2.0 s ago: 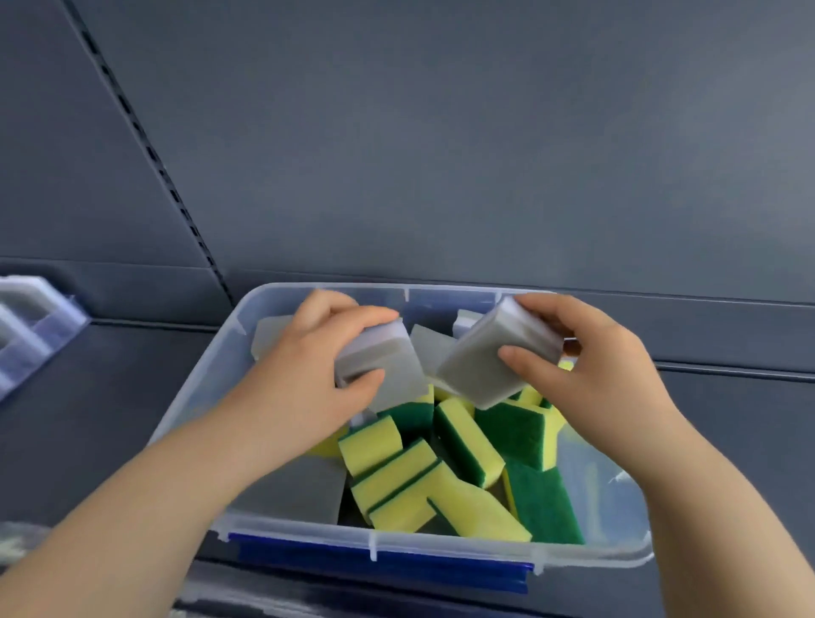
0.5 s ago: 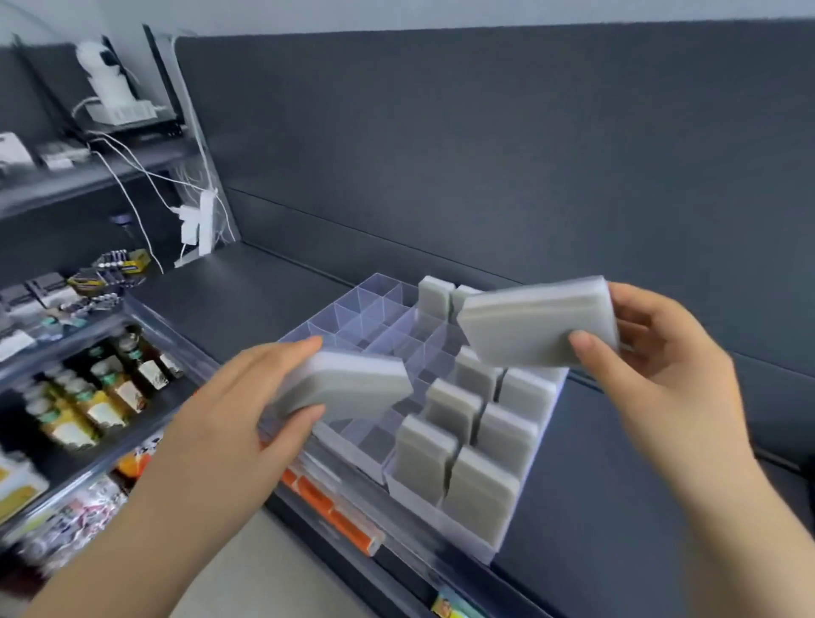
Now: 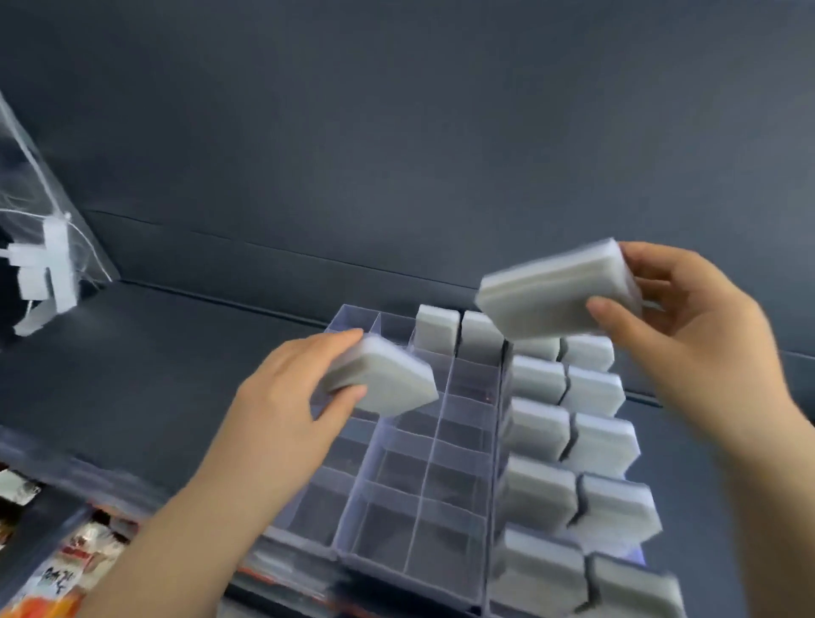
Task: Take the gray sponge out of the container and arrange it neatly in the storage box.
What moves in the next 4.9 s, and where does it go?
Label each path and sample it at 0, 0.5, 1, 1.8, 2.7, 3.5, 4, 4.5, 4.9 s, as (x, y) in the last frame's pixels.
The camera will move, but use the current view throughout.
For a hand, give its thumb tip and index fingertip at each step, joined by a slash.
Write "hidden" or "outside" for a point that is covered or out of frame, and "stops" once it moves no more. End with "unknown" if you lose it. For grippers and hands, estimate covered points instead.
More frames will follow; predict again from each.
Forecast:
gray sponge: (379, 376) (382, 309) (413, 328) (431, 352) (428, 361) (428, 361) hidden hidden hidden
gray sponge: (558, 293) (476, 330) (473, 348) (468, 365) (474, 367) (474, 367) hidden hidden hidden
left hand: (358, 395)/(364, 335) (369, 315)/(385, 276) (416, 321)/(438, 296) (429, 350)/(453, 329) (477, 276)/(485, 253) outside unknown
right hand: (586, 303)/(602, 254) (490, 327)/(495, 291) (479, 341)/(478, 307) (474, 361)/(474, 334) (585, 255)/(595, 220) outside unknown

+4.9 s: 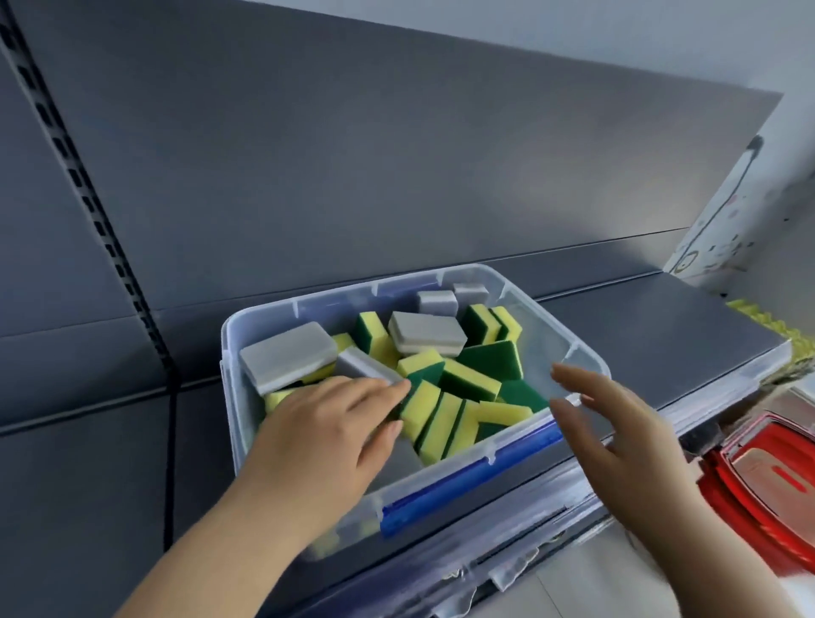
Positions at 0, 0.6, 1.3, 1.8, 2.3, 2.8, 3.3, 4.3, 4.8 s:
gray sponge: (367, 367) (367, 367) (390, 363) (373, 381) (404, 400) (374, 331) (395, 341) outside hidden
gray sponge: (427, 334) (412, 343) (454, 319) (452, 315) (459, 333) (466, 311) (464, 315) (305, 397) hidden
left hand: (395, 424)/(407, 389) (391, 377)/(381, 358) (389, 358)/(395, 337) (317, 379)/(372, 326) (424, 405)/(407, 380) (386, 348)/(360, 279) (392, 322)/(374, 297) outside unknown
right hand: (551, 405)/(541, 364) (406, 351)/(379, 319) (475, 308)/(466, 291) (479, 323)/(470, 294) (487, 340)/(468, 309) (489, 315)/(479, 277) (491, 302)/(479, 275) (352, 376)/(351, 329) unknown

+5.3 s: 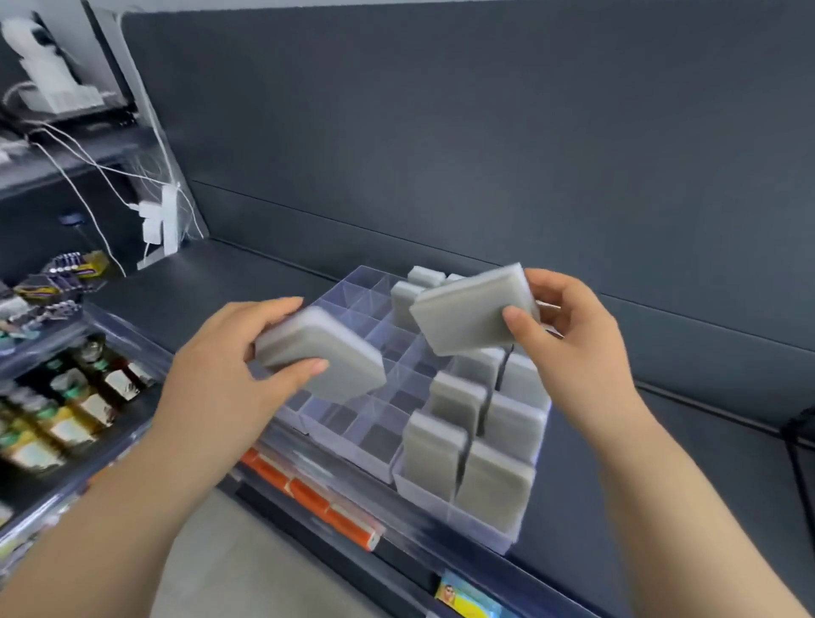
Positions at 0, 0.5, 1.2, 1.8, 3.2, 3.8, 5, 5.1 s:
gray sponge: (323, 356) (308, 290) (340, 279) (379, 313) (385, 329) (385, 329) hidden hidden
gray sponge: (475, 310) (404, 294) (410, 330) (419, 341) (421, 342) (421, 342) hidden hidden
left hand: (321, 364)/(305, 298) (302, 297)/(303, 257) (333, 282)/(343, 249) (385, 307)/(404, 281) (355, 263)/(369, 254) (265, 489)/(303, 460) unknown
right hand: (507, 307)/(514, 275) (427, 294)/(427, 262) (420, 323)/(424, 300) (424, 340)/(427, 321) (441, 283)/(461, 255) (282, 522)/(337, 488) unknown

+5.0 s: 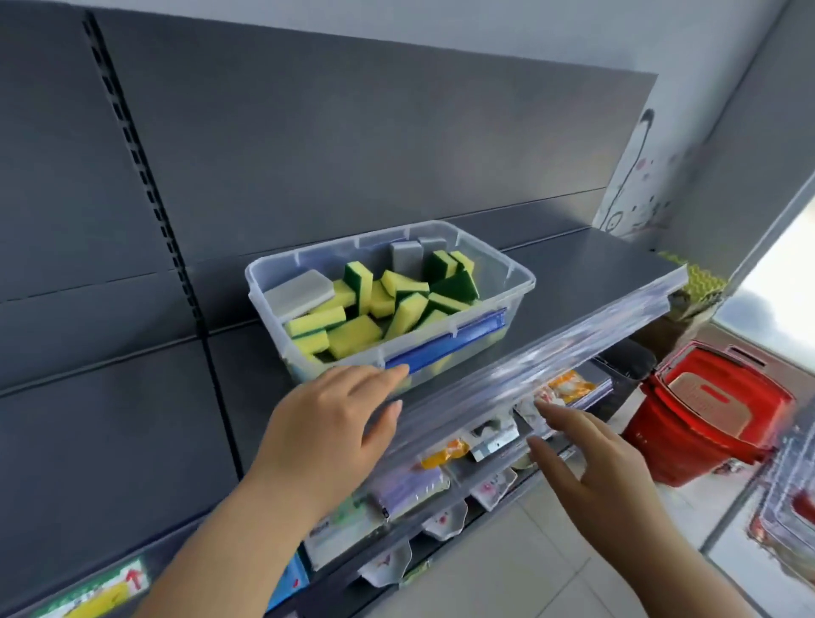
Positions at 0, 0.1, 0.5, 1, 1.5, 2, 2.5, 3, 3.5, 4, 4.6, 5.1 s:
gray sponge: (298, 294) (298, 294) (298, 294) (298, 294) (304, 293) (304, 305) (314, 257) (330, 279) (361, 261) (395, 267) (409, 281) (156, 442)
gray sponge: (406, 257) (406, 257) (406, 257) (407, 251) (411, 223) (411, 280) (392, 287) (399, 248) (412, 229) (441, 247) (461, 249) (339, 317)
left hand: (395, 403)/(403, 372) (404, 348)/(413, 324) (407, 281)/(411, 275) (376, 276)/(370, 279) (314, 274)/(307, 259) (326, 298)/(306, 270) (328, 224)/(311, 215) (342, 274)/(317, 233) (378, 231)/(351, 210) (417, 222)/(404, 211) (434, 246)/(417, 225) (191, 444)/(140, 393)
right hand: (526, 446)/(525, 402) (526, 391)/(522, 352) (491, 270)/(483, 253) (411, 243)/(396, 239) (426, 229)/(416, 210) (421, 271)/(424, 255) (399, 288)/(371, 256) (416, 246)/(409, 226) (428, 242)/(422, 234) (432, 248)/(424, 234) (455, 240)/(456, 220) (357, 325)/(355, 281)

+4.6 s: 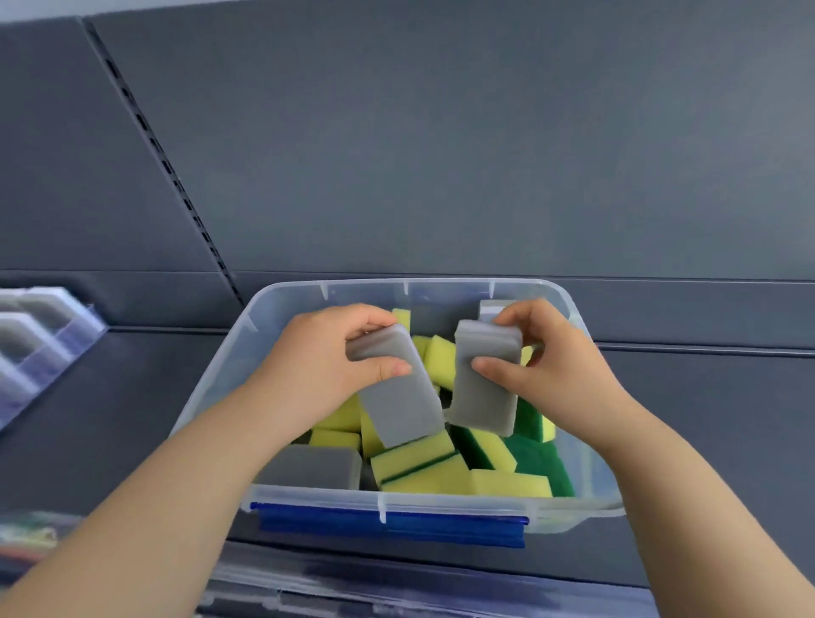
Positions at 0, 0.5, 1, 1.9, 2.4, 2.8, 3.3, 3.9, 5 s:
gray sponge: (396, 386) outside outside outside outside outside outside outside outside
gray sponge: (485, 377) outside outside outside outside outside outside outside outside
left hand: (409, 365)/(404, 317) outside outside outside outside outside outside outside outside
right hand: (475, 358)/(495, 323) (13, 524)/outside outside outside outside outside outside outside outside

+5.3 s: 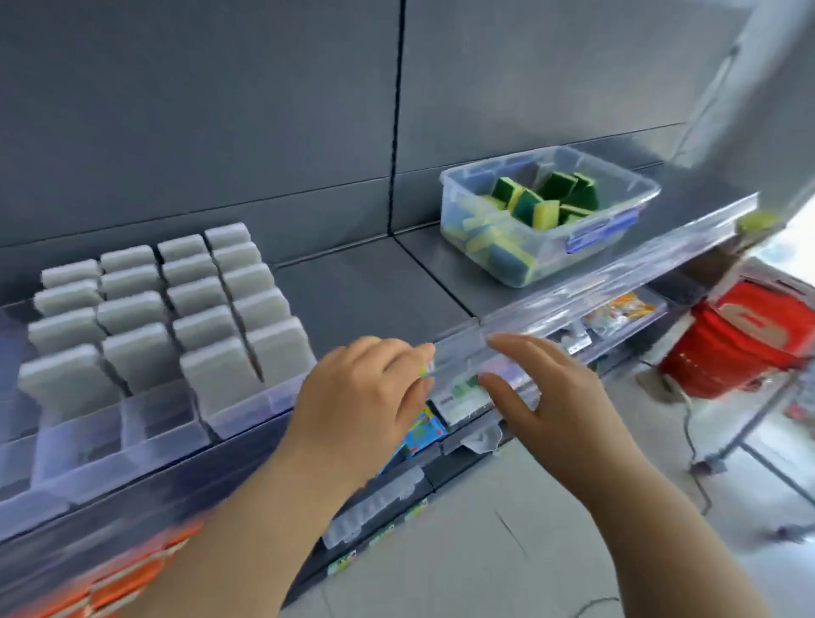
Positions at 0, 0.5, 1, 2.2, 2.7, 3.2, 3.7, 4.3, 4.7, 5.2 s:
gray sponge: hidden hidden hidden (558, 241) (555, 236) (529, 186) (525, 194) (557, 153) (558, 150) (569, 156)
gray sponge: hidden (560, 170) (560, 170) (557, 160) (569, 171) (562, 201) (553, 205) (554, 156) (570, 153) (572, 157)
left hand: (423, 375)/(426, 350) (609, 423)/(593, 408) (607, 218)/(598, 214) (572, 238)/(549, 232) (571, 233)/(549, 221) (533, 173)/(510, 160) (532, 195)/(498, 170) (560, 143)/(545, 128) (566, 120)/(551, 114) (567, 127)/(562, 125)
right hand: (481, 377)/(484, 339) (700, 450)/(689, 416) (684, 245)/(676, 224) (568, 150)/(556, 144) (592, 161)/(583, 150) (579, 196)/(585, 188) (571, 198)/(559, 189) (575, 156)/(561, 145) (589, 153)/(573, 116) (591, 133)/(582, 131)

